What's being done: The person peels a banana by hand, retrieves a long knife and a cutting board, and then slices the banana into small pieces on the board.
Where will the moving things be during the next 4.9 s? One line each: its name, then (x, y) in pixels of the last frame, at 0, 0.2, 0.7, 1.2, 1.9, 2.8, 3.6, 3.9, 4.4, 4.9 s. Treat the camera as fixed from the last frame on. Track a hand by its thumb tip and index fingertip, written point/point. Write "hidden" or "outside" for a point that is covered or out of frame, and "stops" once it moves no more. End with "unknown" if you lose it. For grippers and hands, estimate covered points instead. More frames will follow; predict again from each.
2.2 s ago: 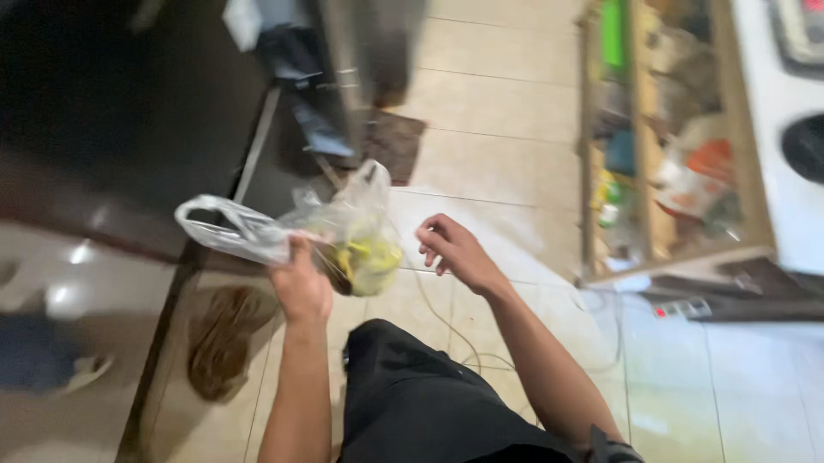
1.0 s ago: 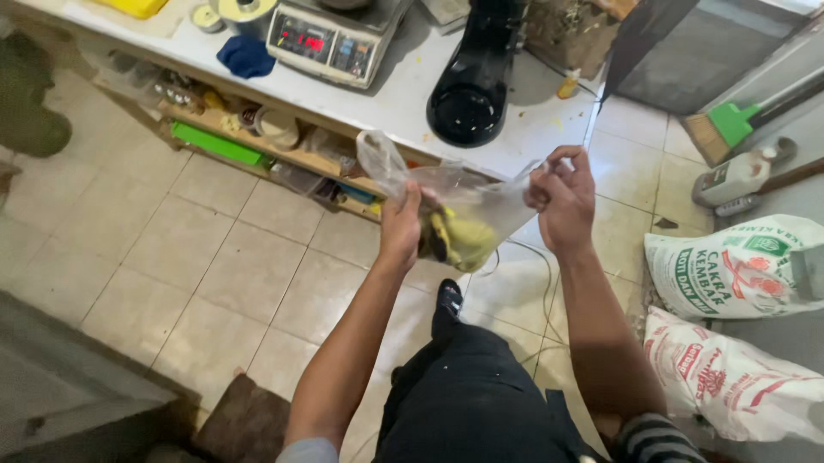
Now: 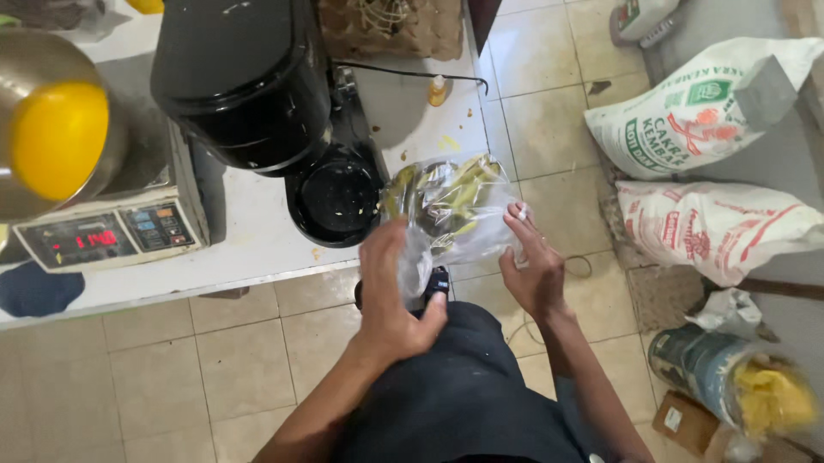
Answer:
clear plastic bag of bananas: (448, 212) (450, 206) (445, 206) (439, 199) (443, 211) (433, 189) stops
banana: hidden hidden hidden hidden (429, 216) (389, 221) (434, 223) (456, 219) (478, 212) (448, 235)
left hand: (446, 298)/(403, 237) (473, 269)/(475, 257) (465, 246)/(464, 217) (500, 153)/(493, 160) (427, 237)/(439, 212) (385, 241)/(371, 228) (426, 245)/(420, 210) (436, 243)/(428, 201) (467, 231)/(465, 207) (438, 235)/(440, 225)
right hand: (513, 255)/(505, 223) (509, 257)/(503, 221) (523, 243)/(511, 220) (536, 244)/(520, 232) (520, 227)/(514, 227) (415, 240)/(420, 214) (444, 247)/(453, 217) (468, 243)/(479, 211) (478, 221)/(499, 191) (442, 242)/(469, 214)

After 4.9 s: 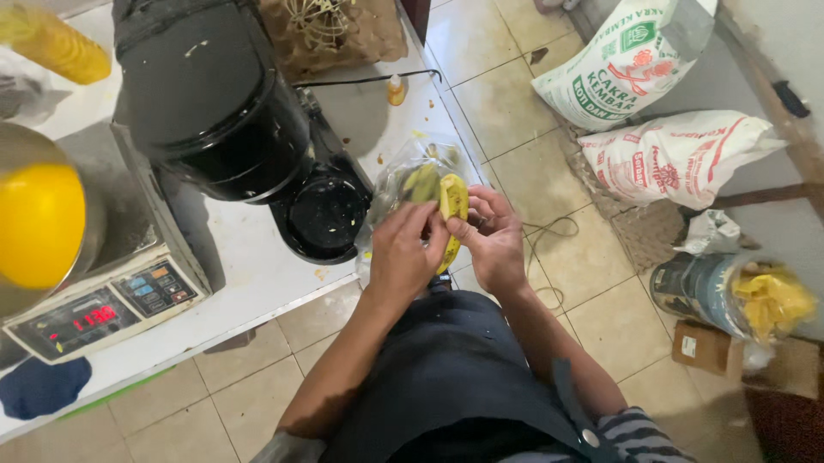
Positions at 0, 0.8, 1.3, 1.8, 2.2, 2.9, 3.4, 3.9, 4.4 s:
banana: (452, 219) (434, 233) (428, 219) (429, 220) (440, 232) (440, 246) (451, 222) (452, 204) (441, 203)
banana peel: hidden hidden hidden hidden hidden (425, 273) (430, 230) (430, 215) (423, 209)
left hand: (443, 221)/(443, 211) (401, 234)/(409, 228) (412, 233)/(421, 233) (407, 224)/(409, 213) (414, 217)/(413, 222) (433, 217)/(438, 214) (440, 212)/(428, 208) (451, 231)/(438, 226) (431, 216)/(431, 207)
right hand: (447, 227)/(465, 195) (445, 229)/(436, 214) (442, 222)/(443, 197) (439, 222)/(434, 198) (453, 231)/(447, 208) (441, 240)/(441, 208) (449, 227)/(450, 202) (451, 216)/(454, 192) (441, 214)/(449, 185)

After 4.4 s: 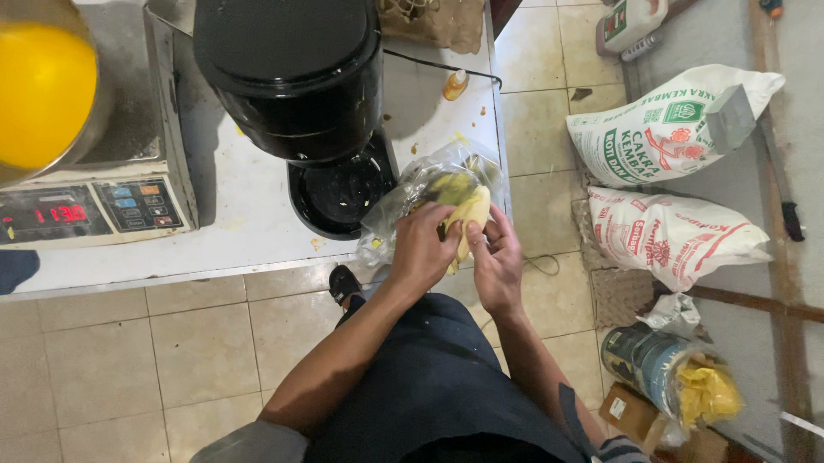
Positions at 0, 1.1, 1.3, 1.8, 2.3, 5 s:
banana: (472, 221) (498, 198) (497, 198) (498, 215) (548, 257) hidden
banana peel: (453, 221) (463, 210) (463, 210) (455, 203) (458, 189) hidden
long knife with black handle: (779, 177) (779, 177) (779, 177) (779, 177) (779, 177) (801, 182)
left hand: (459, 231)/(461, 222) (481, 248)/(473, 213) (470, 243)/(470, 212) (456, 225)/(450, 194) (461, 216)/(462, 191) outside/(800, 215)
right hand: (470, 233)/(485, 205) (480, 216)/(500, 195) (488, 210)/(505, 194) (503, 235)/(499, 206) (569, 249)/(541, 239) unknown

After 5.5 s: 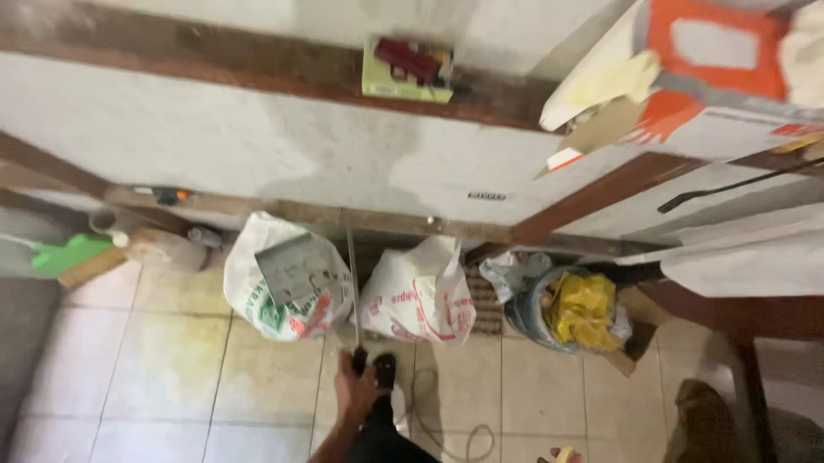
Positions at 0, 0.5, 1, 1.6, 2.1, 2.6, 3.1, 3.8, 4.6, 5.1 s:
long knife with black handle: (354, 298) (350, 278) outside outside outside outside outside outside outside outside
left hand: (372, 368)/(363, 370) (353, 362)/(335, 362) outside/(478, 33) outside outside outside outside outside outside unknown

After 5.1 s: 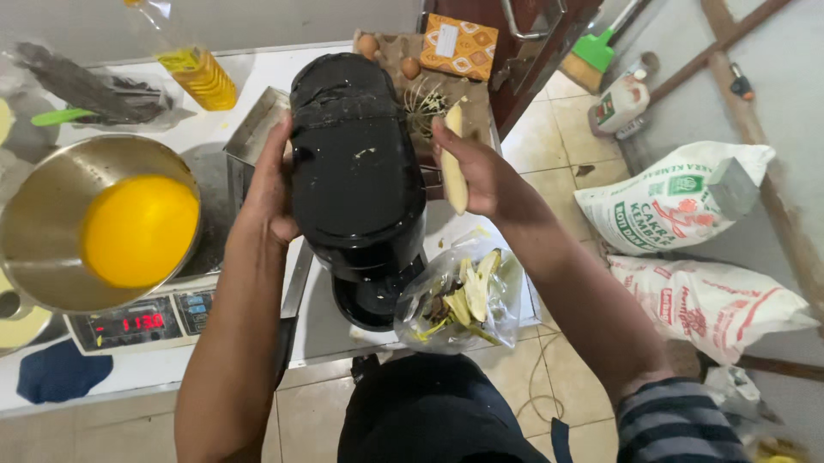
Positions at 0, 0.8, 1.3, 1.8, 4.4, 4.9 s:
banana: (453, 157) (455, 189) (661, 172) outside hidden hidden
black stand mixer: (358, 174) (323, 224) (342, 223) (746, 227) hidden (497, 292)
left hand: (291, 113)/(341, 136) (313, 173)/(339, 149) (561, 73)/(587, 87) outside outside unknown
right hand: (438, 130)/(443, 155) (398, 194)/(440, 191) (740, 174)/(714, 173) outside unknown

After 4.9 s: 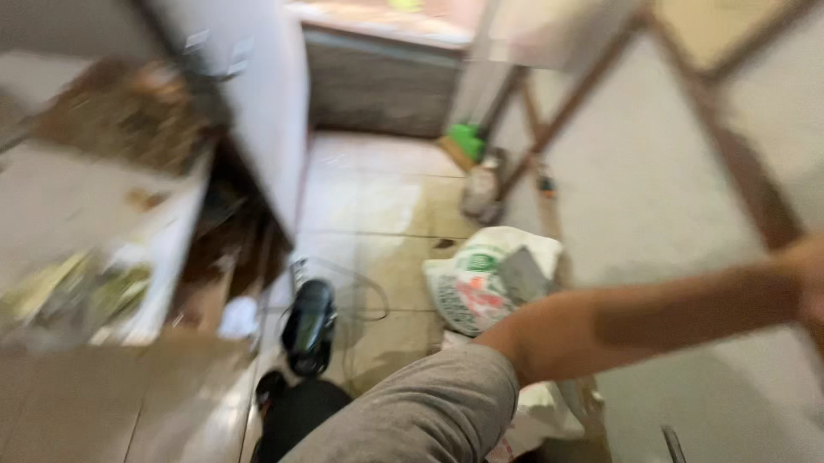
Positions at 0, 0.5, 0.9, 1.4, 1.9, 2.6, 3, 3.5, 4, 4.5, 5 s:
banana: hidden hidden (65, 342) (75, 321) (114, 271) outside outside outside outside outside outside
white plastic cutting board: (613, 286) outside outside outside outside outside stops

